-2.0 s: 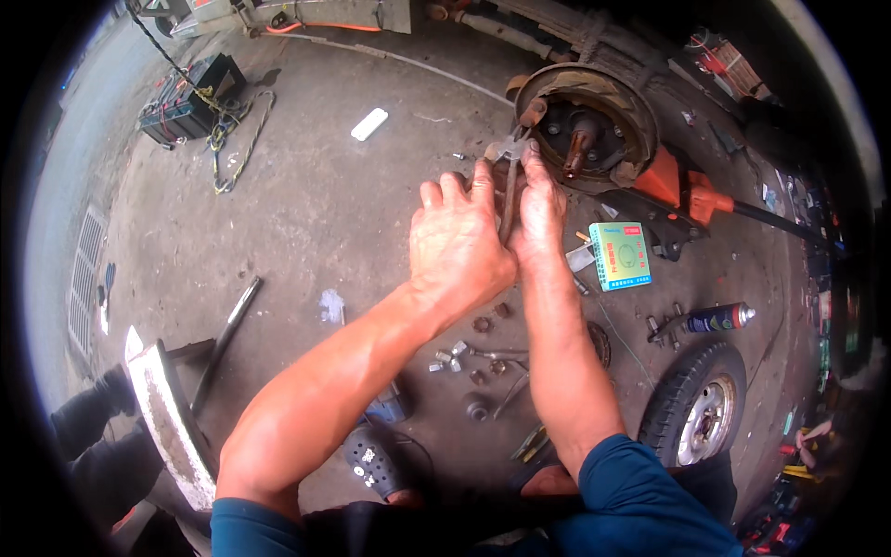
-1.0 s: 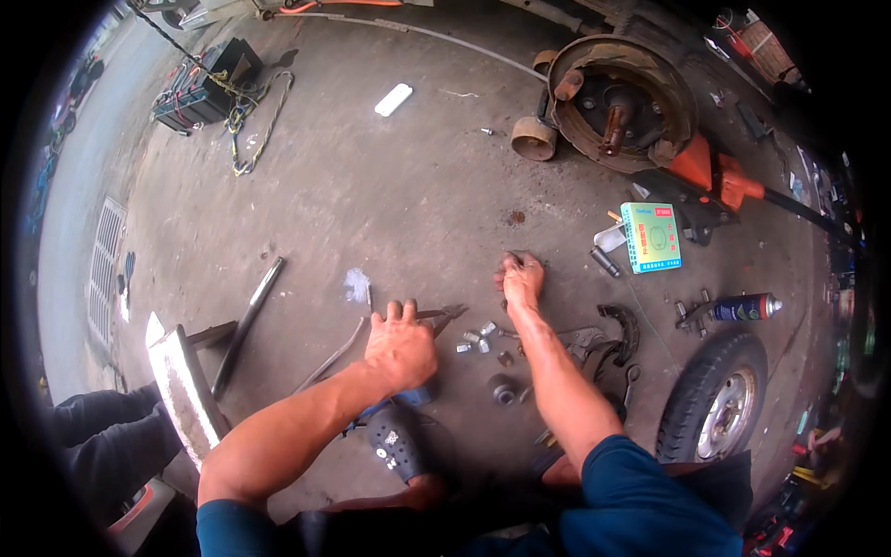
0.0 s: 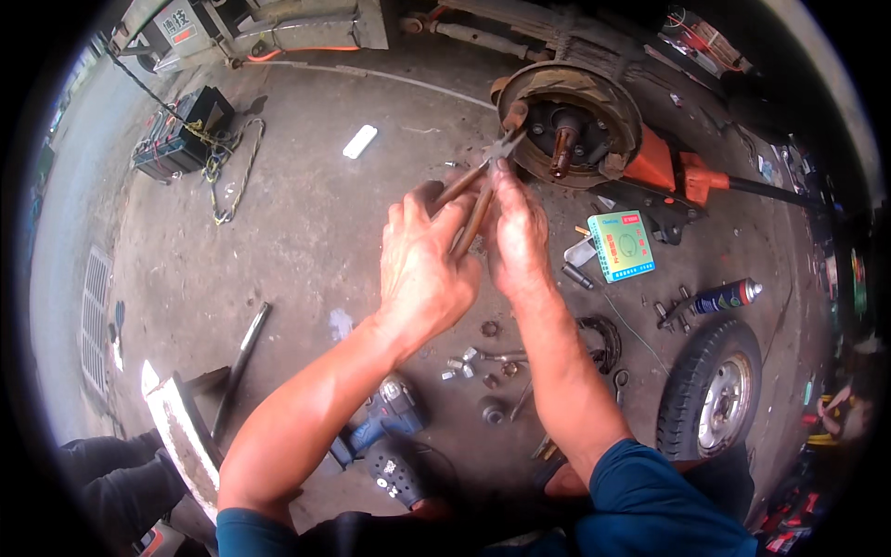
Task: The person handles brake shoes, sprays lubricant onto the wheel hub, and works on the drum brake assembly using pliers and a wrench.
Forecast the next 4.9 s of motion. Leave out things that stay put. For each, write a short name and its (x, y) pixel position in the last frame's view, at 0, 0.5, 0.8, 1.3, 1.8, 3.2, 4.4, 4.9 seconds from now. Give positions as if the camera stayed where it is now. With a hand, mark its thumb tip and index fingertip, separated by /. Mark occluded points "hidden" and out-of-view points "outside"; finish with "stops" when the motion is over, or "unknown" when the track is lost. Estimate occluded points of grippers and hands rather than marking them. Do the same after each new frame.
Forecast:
rusty long-nose pliers: (482, 174) (475, 169) (476, 169) (477, 164) (478, 159) (481, 157) (472, 155) (439, 261)
left hand: (453, 255)/(465, 192) (465, 236)/(473, 191) (464, 237)/(475, 191) (466, 229)/(481, 186) (457, 199)/(474, 172) (456, 205)/(475, 171) (452, 224)/(473, 180) (421, 314)/(442, 278)
right hand: (503, 163)/(468, 173) (498, 151)/(481, 162) (496, 151)/(481, 159) (499, 147)/(483, 152) (503, 137)/(481, 144) (509, 144)/(485, 143) (514, 156)/(501, 152) (481, 229)/(483, 225)

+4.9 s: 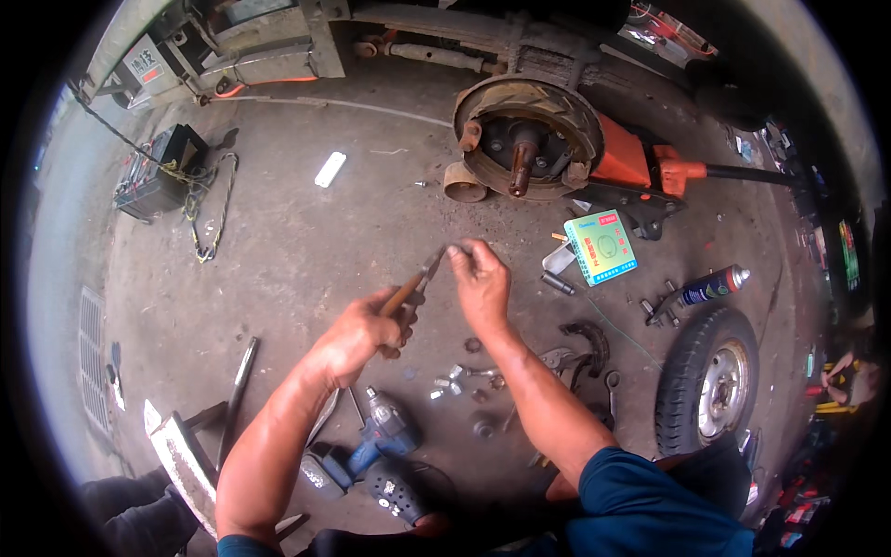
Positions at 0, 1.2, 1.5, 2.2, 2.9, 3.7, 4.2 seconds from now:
rusty long-nose pliers: (411, 288) (394, 349) (398, 348) (399, 341) stops
left hand: (398, 342)/(418, 303) (388, 385)/(380, 353) (371, 371)/(367, 352) (311, 393)/(309, 390) (326, 364)/(323, 360) (388, 346)/(384, 335) (461, 370)/(456, 356)
right hand: (454, 249)/(456, 245) (560, 328)/(556, 314) (598, 316)/(602, 299) (561, 298)/(566, 284) (670, 349)/(675, 339) (583, 459)/(596, 454) (632, 464)/(640, 455)

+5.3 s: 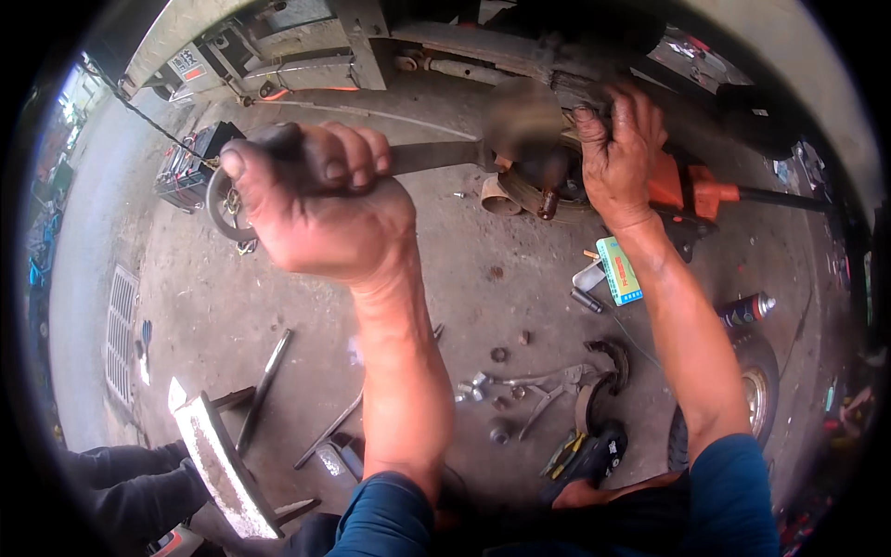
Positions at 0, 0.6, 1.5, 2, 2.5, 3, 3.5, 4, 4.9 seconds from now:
large combination wrench: (376, 163) (413, 131) (376, 216) (402, 150) (396, 120) (440, 266) (444, 272) (441, 280) (418, 257)
left hand: (218, 162)/(291, 147) (281, 77)/(357, 76) (262, 215)/(296, 214) (312, 124)/(328, 137) (305, 61)/(320, 84) (355, 267)/(374, 263) (375, 309)/(390, 296) (458, 310)/(459, 308) (444, 283)/(451, 278)
right hand: (576, 107)/(601, 86) (571, 107)/(584, 95) (574, 103)/(584, 94) (579, 105)/(586, 94) (579, 107)/(586, 98) (583, 117)/(598, 102) (477, 238)/(462, 247) (492, 216)/(487, 219) (506, 176)/(504, 173)

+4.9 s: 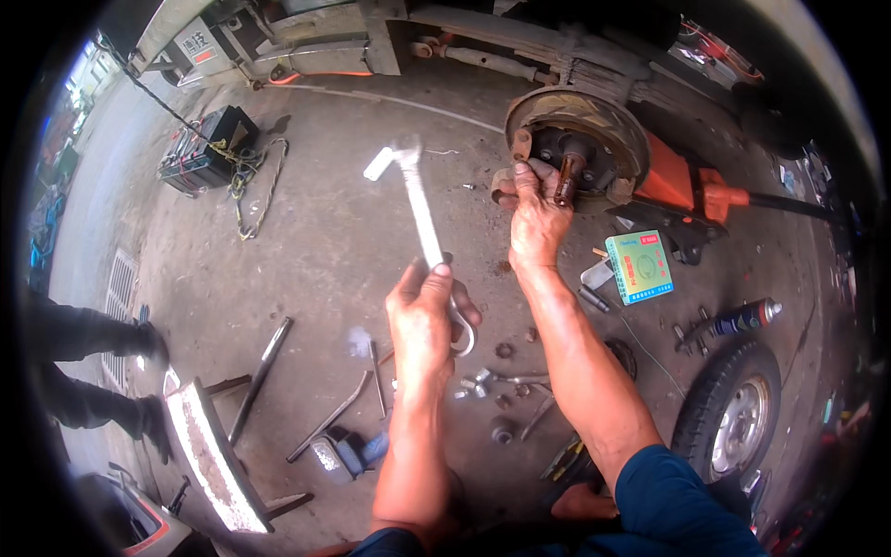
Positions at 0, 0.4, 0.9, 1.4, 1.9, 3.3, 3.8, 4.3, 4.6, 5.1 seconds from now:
large combination wrench: (430, 244) (508, 259) (465, 261) (403, 288) (422, 246) (414, 280) (446, 349) (458, 276) (327, 203) (389, 130)
small rusty brake lever: (521, 143) (521, 143) (521, 143) (528, 147) (529, 146) (638, 369) hidden hidden hidden hidden
left hand: (456, 271)/(463, 267) (494, 281)/(501, 285) (462, 294)/(464, 289) (410, 307)/(407, 307) (449, 274)/(443, 272) (426, 307)/(424, 309) (452, 370)/(444, 362) (360, 210)/(403, 189) (178, 215)/(217, 223) (267, 121)/(304, 133)
right hand: (523, 167)/(520, 165) (532, 169)/(529, 164) (576, 198)/(584, 185) (542, 152)/(546, 146) (545, 153)/(548, 144) (637, 369)/(649, 367) (543, 390)/(524, 359) (485, 320)/(499, 317) (574, 113)/(597, 80) (579, 67)/(602, 39)

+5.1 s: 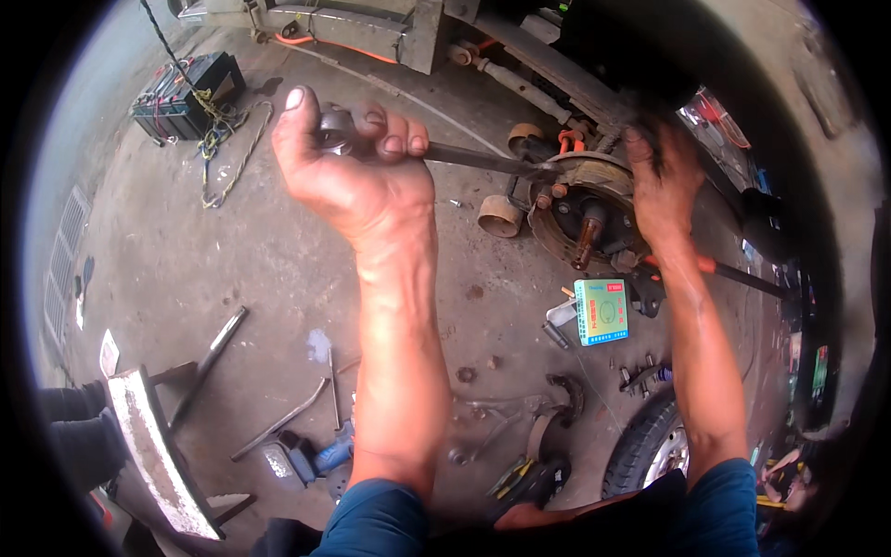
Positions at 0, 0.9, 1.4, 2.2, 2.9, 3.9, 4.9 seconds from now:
large combination wrench: (439, 153) (466, 120) (486, 192) (439, 159) (429, 210) (427, 208) (504, 113)
left hand: (290, 95)/(331, 124) (371, 32)/(382, 57) (294, 201)/(382, 203) (328, 95)/(357, 123) (314, 199)/(350, 213) (320, 193)/(351, 212) outside
right hand: (629, 136)/(652, 111) (616, 140)/(659, 115) (617, 150)/(660, 124) (621, 145)/(665, 116) (651, 141)/(672, 115) (644, 141)/(665, 118) (639, 139)/(658, 117)

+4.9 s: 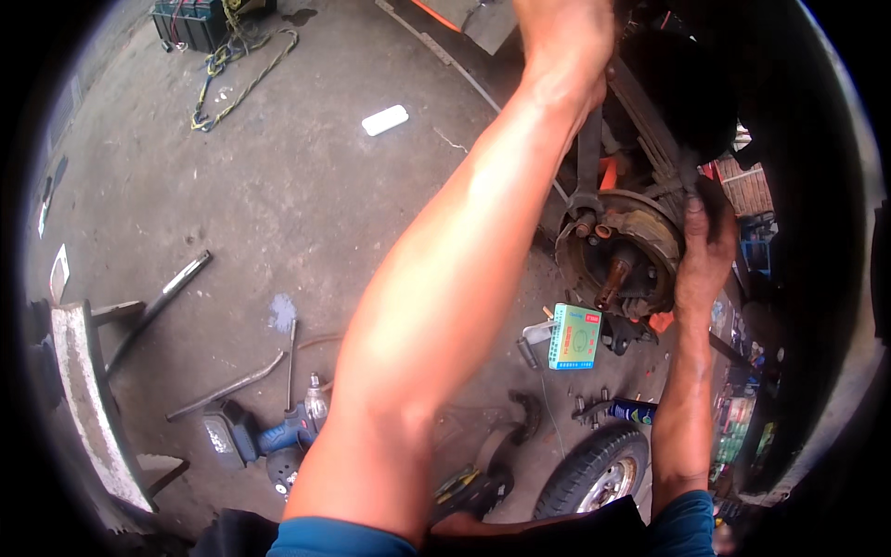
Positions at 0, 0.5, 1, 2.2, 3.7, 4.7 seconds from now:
large combination wrench: (590, 128) (538, 121) (551, 135) (457, 262) (643, 348) (653, 367)
left hand: outside outside outside/(518, 4) (423, 330)/(419, 316) (637, 379)/(622, 363) (667, 328)/(656, 344)
right hand: (692, 198)/(708, 181) (682, 196)/(707, 181) (681, 196)/(710, 188) (611, 338)/(627, 312) (642, 375)/(641, 366) (642, 405)/(634, 387)

